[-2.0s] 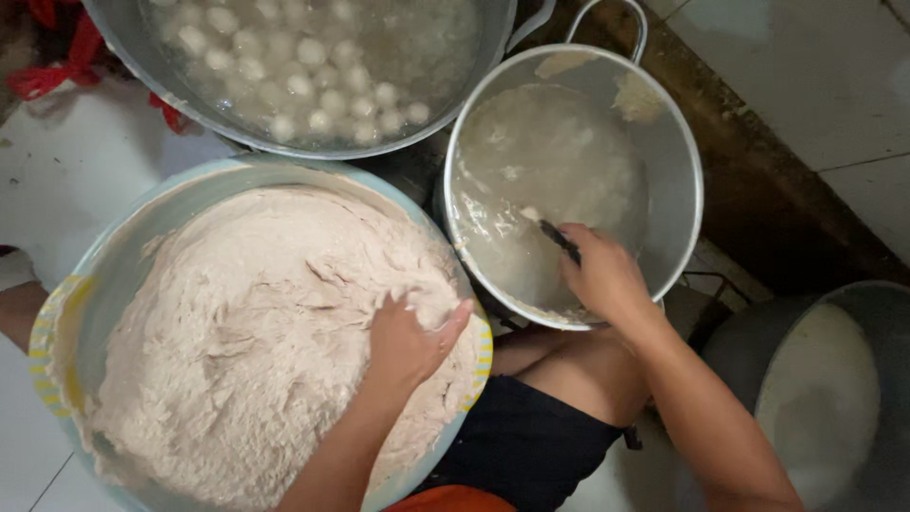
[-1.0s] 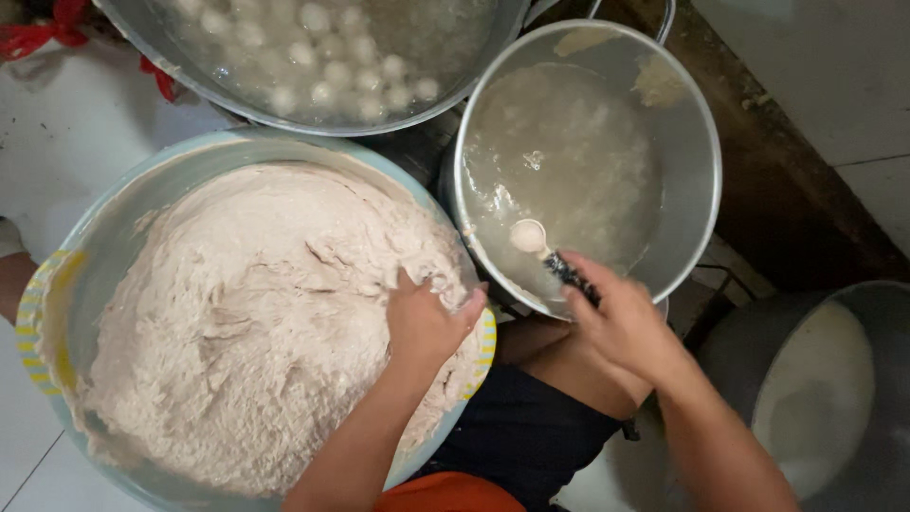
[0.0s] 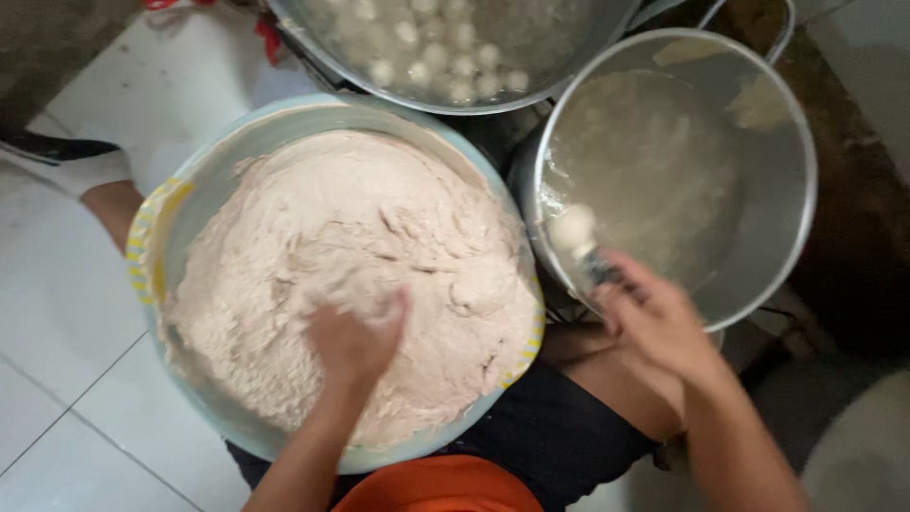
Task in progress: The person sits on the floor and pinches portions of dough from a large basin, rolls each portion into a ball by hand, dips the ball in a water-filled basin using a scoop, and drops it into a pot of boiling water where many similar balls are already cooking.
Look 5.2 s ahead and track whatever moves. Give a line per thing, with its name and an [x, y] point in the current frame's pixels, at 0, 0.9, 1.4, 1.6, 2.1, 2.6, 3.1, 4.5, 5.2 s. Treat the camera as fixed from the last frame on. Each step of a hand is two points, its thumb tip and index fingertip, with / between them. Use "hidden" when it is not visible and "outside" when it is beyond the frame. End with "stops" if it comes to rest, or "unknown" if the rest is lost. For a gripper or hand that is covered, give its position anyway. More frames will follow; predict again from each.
small white scoop with black handle: [593, 262] [653, 197] [644, 241] [644, 239] [553, 315] [625, 276] [550, 318] [631, 266] [606, 288]
pale dough ball: hidden hidden hidden hidden [517, 293] [594, 254] hidden hidden hidden
left hand: [401, 300]/[350, 283] [439, 293]/[388, 279] [484, 249]/[429, 258] [532, 274]/[502, 268] [529, 297]/[520, 288] [519, 285]/[498, 272] [524, 303]/[511, 292] [526, 273]/[510, 283] [523, 289]/[497, 266]
right hand: [607, 295]/[597, 253] [650, 228]/[664, 199] [668, 271]/[658, 239] [647, 271]/[655, 235] [570, 354]/[568, 308] [636, 309]/[636, 268] [561, 355]/[563, 305] [637, 304]/[638, 281] [619, 325]/[616, 283]

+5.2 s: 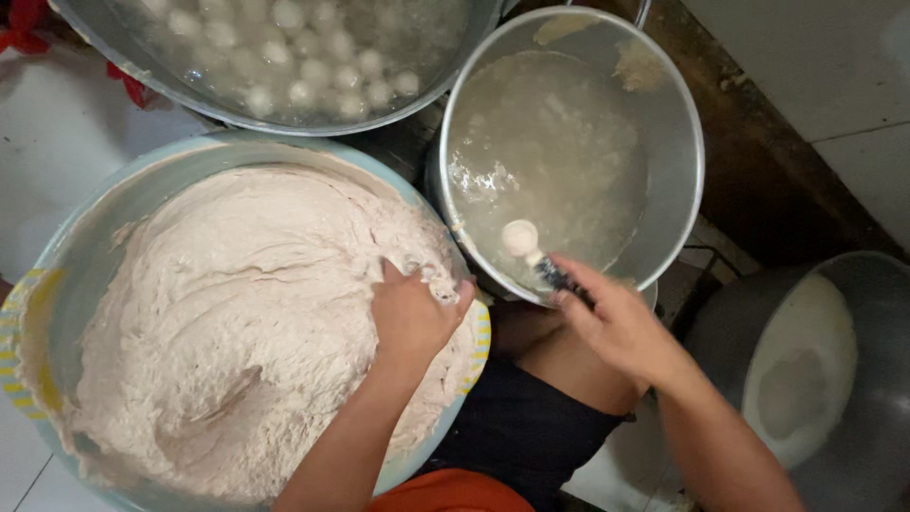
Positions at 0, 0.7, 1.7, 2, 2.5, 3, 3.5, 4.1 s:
small white scoop with black handle: [545, 267] [499, 315] [497, 316] [521, 276] [557, 208] [510, 295] [553, 258] [502, 310]
pale dough ball: hidden hidden [467, 292] [495, 248] hidden hidden hidden hidden
pale dough ball: hidden hidden hidden hidden hidden [463, 290] [527, 234] hidden
left hand: [468, 286]/[437, 269] [474, 288]/[462, 285] [479, 292]/[461, 290] [453, 295]/[395, 268] [467, 286]/[444, 286] [479, 293]/[467, 285] [476, 289]/[452, 276] [480, 294]/[468, 285]
right hand: [564, 300]/[553, 260] [517, 343]/[500, 307] [518, 349]/[499, 308] [545, 303]/[526, 277] [576, 234]/[577, 201] [531, 322]/[521, 289] [575, 295]/[565, 256] [522, 337]/[509, 294]

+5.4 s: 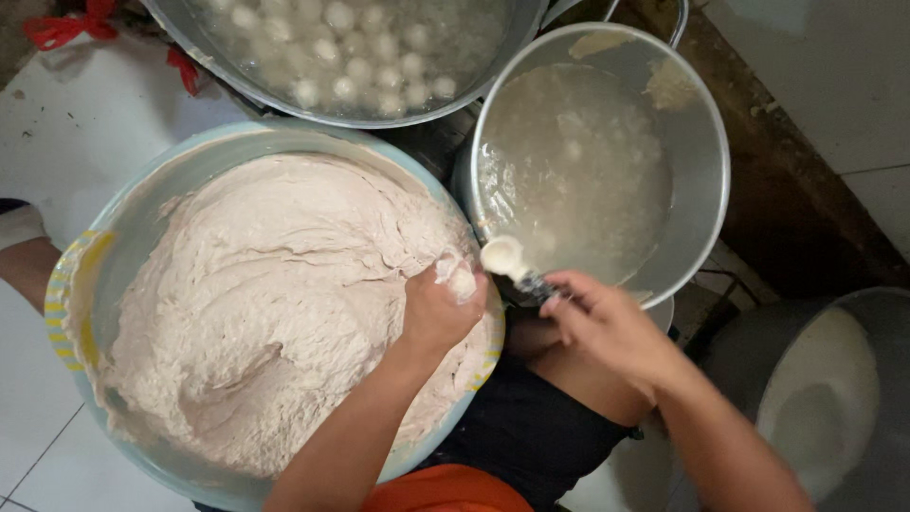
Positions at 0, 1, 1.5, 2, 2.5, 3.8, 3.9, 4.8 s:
small white scoop with black handle: [529, 282] [546, 267] [523, 275] [535, 282] [506, 289] [501, 296] [516, 271] [516, 277]
pale dough ball: hidden hidden hidden hidden hidden [470, 271] [489, 241] hidden
left hand: [485, 273]/[472, 271] [490, 274]/[471, 276] [483, 281]/[465, 264] [489, 280]/[470, 279] [464, 270]/[404, 236] [476, 279]/[464, 261] [472, 272]/[452, 255] [481, 280]/[462, 263]
right hand: [554, 309]/[538, 293] [560, 294]/[549, 260] [550, 308]/[529, 268] [551, 313]/[543, 275] [529, 313]/[505, 281] [529, 321]/[505, 295] [543, 300]/[521, 265] [544, 302]/[523, 272]

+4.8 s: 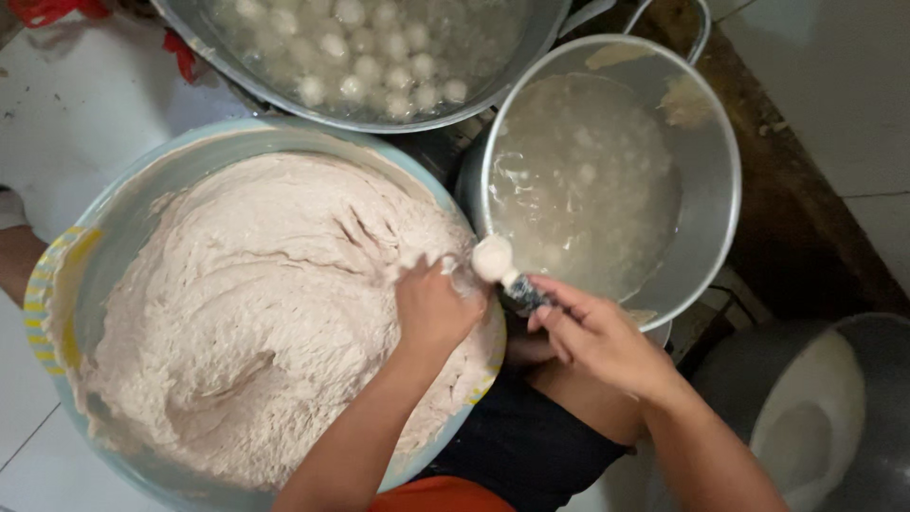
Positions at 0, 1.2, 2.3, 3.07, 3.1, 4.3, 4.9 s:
small white scoop with black handle: [518, 287] [544, 240] [508, 305] [534, 292] [531, 291] [583, 189] [508, 299]
left hand: [481, 288]/[463, 270] [479, 309]/[419, 311] [485, 282]/[477, 279] [493, 279]/[478, 279] [494, 282]/[479, 280] [490, 272]/[470, 278] [482, 275]/[474, 272]
right hand: [545, 315]/[525, 283] [562, 267]/[546, 235] [531, 334]/[518, 301] [559, 324]/[548, 287] [554, 329]/[544, 286] [589, 221]/[597, 192] [532, 325]/[516, 290]

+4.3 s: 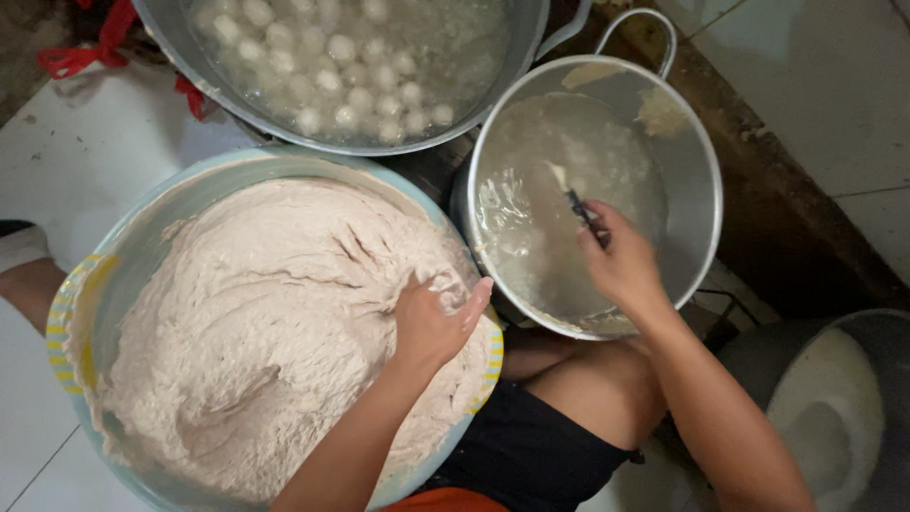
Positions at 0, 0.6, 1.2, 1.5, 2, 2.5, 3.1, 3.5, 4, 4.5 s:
small white scoop with black handle: [574, 201] [505, 309] [557, 259] [511, 309] [547, 244] [515, 311] [554, 234] [527, 315] [554, 284] [615, 225]
pale dough ball: hidden hidden [461, 292] [479, 289] [515, 224] hidden hidden hidden hidden hidden
pale dough ball: hidden hidden hidden hidden hidden [483, 296] [522, 216] hidden hidden hidden
pale dough ball: hidden hidden hidden hidden hidden hidden hidden [486, 308] [531, 249] hidden
left hand: [486, 284]/[467, 291] [480, 289]/[473, 286] [484, 282]/[473, 288] [490, 293]/[480, 285] [493, 295]/[475, 279] [493, 296]/[481, 291] [491, 297]/[475, 287] [500, 306]/[489, 304] [423, 259]/[344, 249] [463, 214]/[416, 198]
right hand: [582, 232]/[588, 203] [528, 334]/[512, 301] [573, 283]/[560, 263] [534, 334]/[519, 298] [564, 270]/[553, 234] [537, 343]/[526, 299] [570, 261]/[562, 222] [546, 348]/[539, 304] [572, 313]/[556, 280] [627, 256]/[633, 225]

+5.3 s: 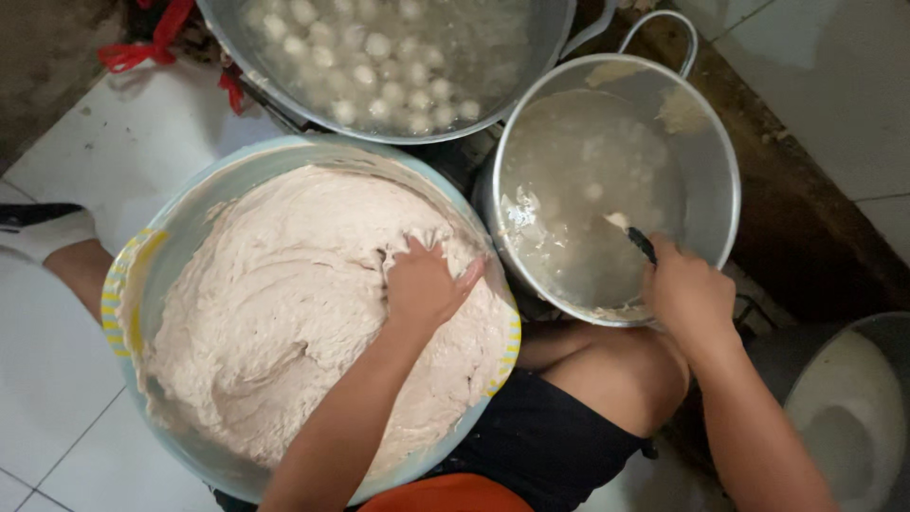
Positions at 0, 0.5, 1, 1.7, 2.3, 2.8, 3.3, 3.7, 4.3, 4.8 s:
small white scoop with black handle: [636, 236] [549, 320] [587, 303] [542, 339] [599, 300] [536, 334] [596, 235] [635, 237] [574, 309] [566, 318]
pale dough ball: hidden [496, 316] [562, 270] hidden hidden hidden hidden hidden hidden hidden
pale dough ball: hidden hidden hidden hidden [492, 312] [511, 308] hidden hidden hidden hidden
left hand: [486, 264]/[436, 245] [517, 314]/[503, 310] [500, 307]/[460, 285] [520, 319]/[503, 304] [517, 302]/[498, 307] [506, 324]/[493, 307] [494, 314]/[470, 298] [506, 296]/[496, 302] [511, 306]/[488, 295] [527, 309]/[510, 310]
right hand: [653, 269]/[658, 246] [562, 346]/[549, 311] [601, 335]/[596, 301] [561, 363]/[545, 333] [604, 329]/[596, 299] [555, 357]/[533, 332] [608, 262]/[610, 234] [636, 268]/[646, 246] [591, 338]/[578, 311] [592, 356]/[586, 318]

